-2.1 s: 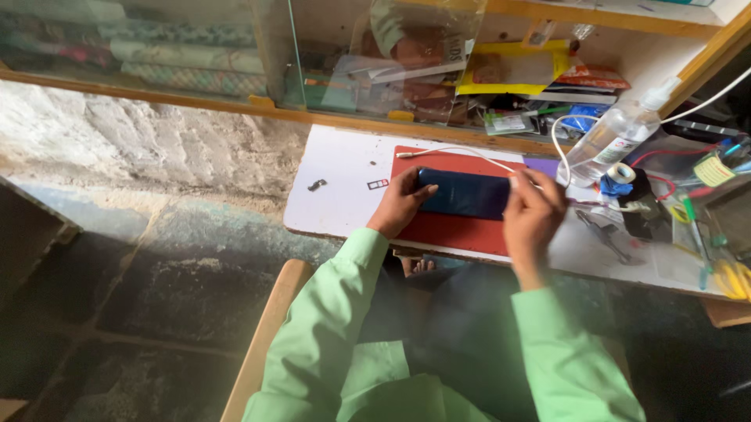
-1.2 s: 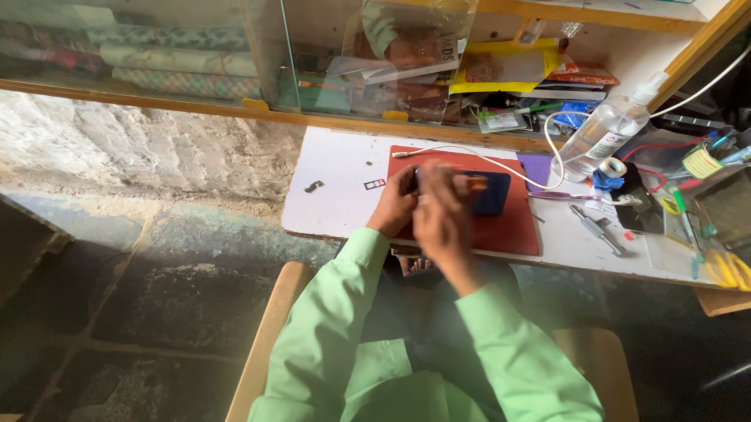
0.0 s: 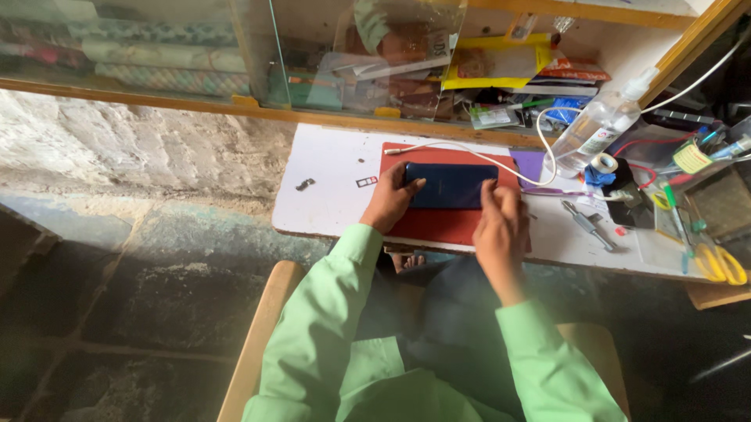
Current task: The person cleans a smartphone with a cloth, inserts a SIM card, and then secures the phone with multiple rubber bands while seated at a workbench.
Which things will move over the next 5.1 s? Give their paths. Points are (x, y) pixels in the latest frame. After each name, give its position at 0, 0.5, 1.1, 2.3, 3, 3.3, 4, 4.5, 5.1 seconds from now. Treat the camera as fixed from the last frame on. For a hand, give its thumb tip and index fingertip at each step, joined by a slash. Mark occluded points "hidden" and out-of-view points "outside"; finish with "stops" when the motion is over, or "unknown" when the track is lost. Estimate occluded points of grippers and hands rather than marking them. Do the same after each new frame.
orange cloth: hidden hidden hidden hidden hidden (495, 165) (470, 146) (449, 152) (480, 178)
left hand: (424, 183)/(420, 177) (425, 182)/(419, 178) (423, 184)/(420, 175) (425, 187)/(423, 173) (460, 182)/(466, 157) (456, 170)/(457, 151) (455, 166)/(453, 150) (443, 170)/(434, 163) (416, 197)/(416, 180)
right hand: (484, 209)/(482, 184) (486, 211)/(478, 184) (477, 198)/(467, 171) (494, 193)/(494, 162) (475, 162)/(466, 143) (507, 172)/(503, 148) (477, 168)/(471, 140) (467, 174)/(457, 144) (491, 192)/(484, 170)

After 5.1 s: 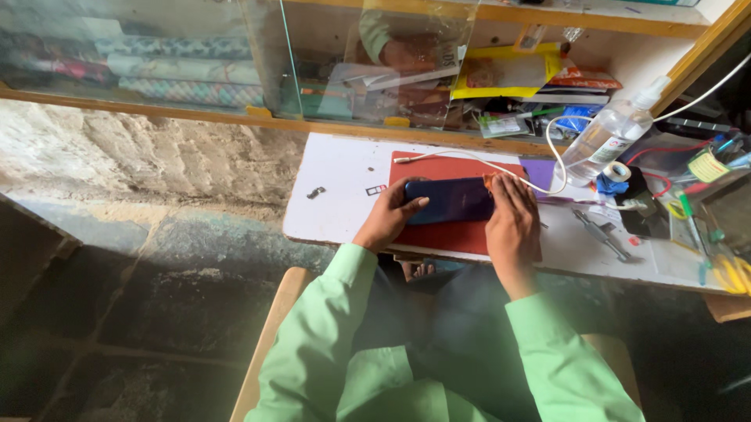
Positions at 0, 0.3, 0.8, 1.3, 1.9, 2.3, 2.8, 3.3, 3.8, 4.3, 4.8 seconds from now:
dark blue smartphone: (449, 199) (452, 199) (450, 199) (466, 187) (447, 192) (432, 182) (446, 202) stops
orange cloth: (490, 182) (464, 182) (493, 177) (495, 157) (469, 136) (461, 199) (491, 203) (445, 196) (453, 209) (467, 204) (498, 207)
left hand: (426, 201)/(426, 184) (427, 199)/(426, 185) (428, 200)/(428, 185) (460, 195)/(454, 181) (451, 171)/(447, 145) (418, 178)/(428, 147) (424, 191)/(419, 177) (389, 179)/(413, 185) (391, 178)/(410, 190) stops
right hand: (502, 196)/(495, 175) (442, 201)/(432, 179) (498, 199)/(503, 168) (497, 176)/(499, 152) (466, 175)/(456, 152) (448, 221)/(446, 205) (478, 221)/(475, 205) (410, 247)/(422, 206) (404, 256)/(429, 215) (415, 251)/(444, 211) (442, 236)/(471, 201)

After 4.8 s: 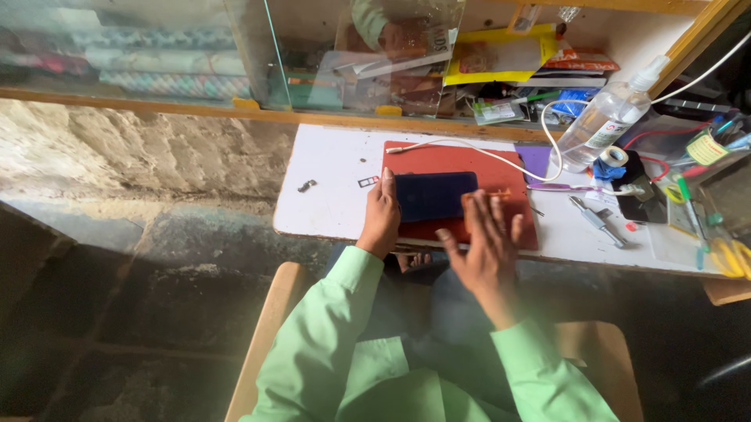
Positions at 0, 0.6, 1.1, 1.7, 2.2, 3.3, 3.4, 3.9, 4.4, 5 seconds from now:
orange cloth: (493, 199) (462, 178) (478, 177) (455, 175) (485, 184) (428, 195) (427, 194) (433, 180) (451, 172) (491, 192)
left hand: (387, 172)/(404, 188) (388, 176)/(412, 187) (396, 176)/(416, 183) (429, 199)/(419, 185) (415, 183)/(413, 182) (374, 164)/(407, 167) (373, 165)/(406, 171) (382, 169)/(425, 175) (419, 198)/(421, 178) (423, 202)/(421, 183)
right hand: (437, 230)/(466, 194) (405, 224)/(431, 175) (428, 201)/(446, 170) (412, 211)/(423, 178) (427, 208)/(458, 171) (381, 252)/(402, 203) (380, 254)/(401, 204) (385, 229)/(410, 182) (392, 212)/(421, 173) (463, 205)/(495, 175)

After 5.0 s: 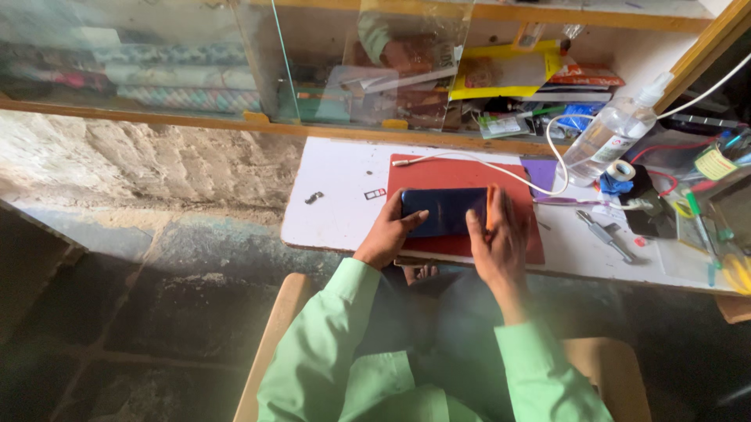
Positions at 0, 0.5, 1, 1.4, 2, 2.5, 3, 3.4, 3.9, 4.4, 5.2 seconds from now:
dark blue smartphone: (446, 212) (448, 209) (469, 215) (476, 219) (503, 220) (498, 234) (458, 208) (449, 208) stops
orange cloth: (492, 202) (494, 198) (578, 208) stops
SIM card tray: (374, 193) (374, 193) (374, 193) (374, 193) (374, 193) (374, 195) (386, 198) (389, 196) (394, 194) stops
left hand: (426, 212)/(424, 193) (426, 207)/(426, 190) (437, 212)/(439, 202) (435, 202)/(459, 220) (376, 202)/(367, 189) (371, 197)/(366, 197) (389, 204)/(383, 199) (392, 203)/(387, 196) (397, 201)/(390, 194) stops
right hand: (465, 214)/(496, 186) (483, 211)/(497, 192) (497, 253)/(524, 208) (509, 239)/(507, 217) (520, 231)/(507, 222) (516, 244)/(502, 233) (478, 211)/(466, 189) (472, 208)/(458, 187) stops

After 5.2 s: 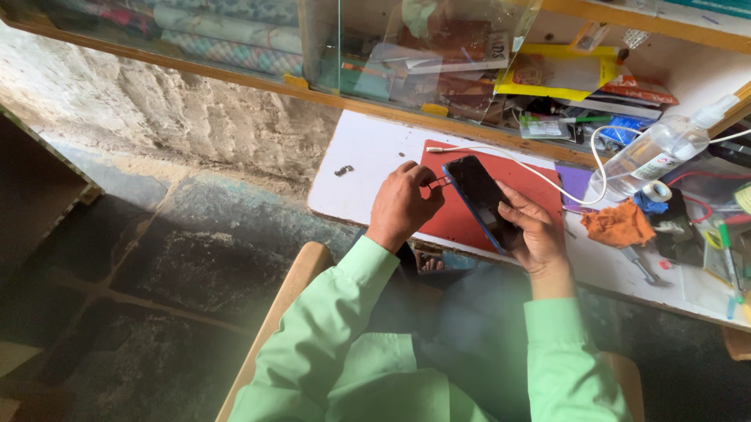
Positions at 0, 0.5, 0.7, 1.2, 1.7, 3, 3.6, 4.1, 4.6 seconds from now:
dark blue smartphone: (481, 204) (479, 206) (483, 204) (500, 202) (500, 204) (498, 183) (495, 192) (459, 169) (477, 195)
left hand: (437, 190)/(431, 186) (444, 190)/(437, 183) (448, 185)/(440, 181) (468, 170)/(471, 142) (470, 174)/(474, 155) (477, 177)/(482, 166) (483, 187)/(487, 177) (446, 163)/(449, 145) (481, 171)/(467, 171)
right hand: (504, 208)/(494, 183) (501, 208)/(492, 182) (505, 209)/(496, 185) (524, 202)/(504, 190) (522, 204)/(500, 190) (500, 200)/(514, 187) (497, 207)/(505, 197) (496, 220)/(494, 203) (513, 203)/(516, 189)

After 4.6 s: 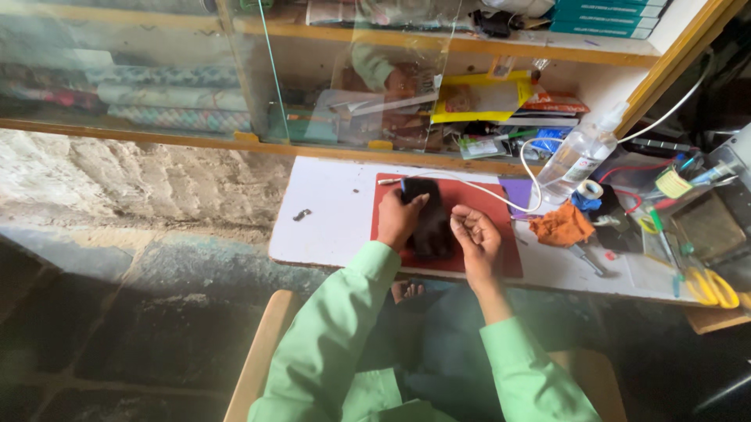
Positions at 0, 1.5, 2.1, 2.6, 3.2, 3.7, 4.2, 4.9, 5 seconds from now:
yellow plastic pouch: (481, 97) (470, 75) (464, 80) (451, 82) (453, 88) (450, 94) (459, 86) (468, 97) (466, 104)
left hand: (426, 195)/(415, 196) (454, 128)/(459, 108) (454, 138)/(455, 110) (443, 135)/(443, 128) (450, 141)/(444, 125) (445, 144)/(443, 127) (446, 140)/(443, 128) (453, 145)/(456, 142) (444, 143)/(449, 137)
right hand: (456, 221)/(457, 208) (487, 103)/(489, 94) (482, 111)/(467, 90) (461, 100)/(459, 102) (466, 122)/(458, 119) (456, 121)/(463, 117) (466, 116)/(466, 112) (515, 167)/(508, 168) (503, 169)/(496, 170)

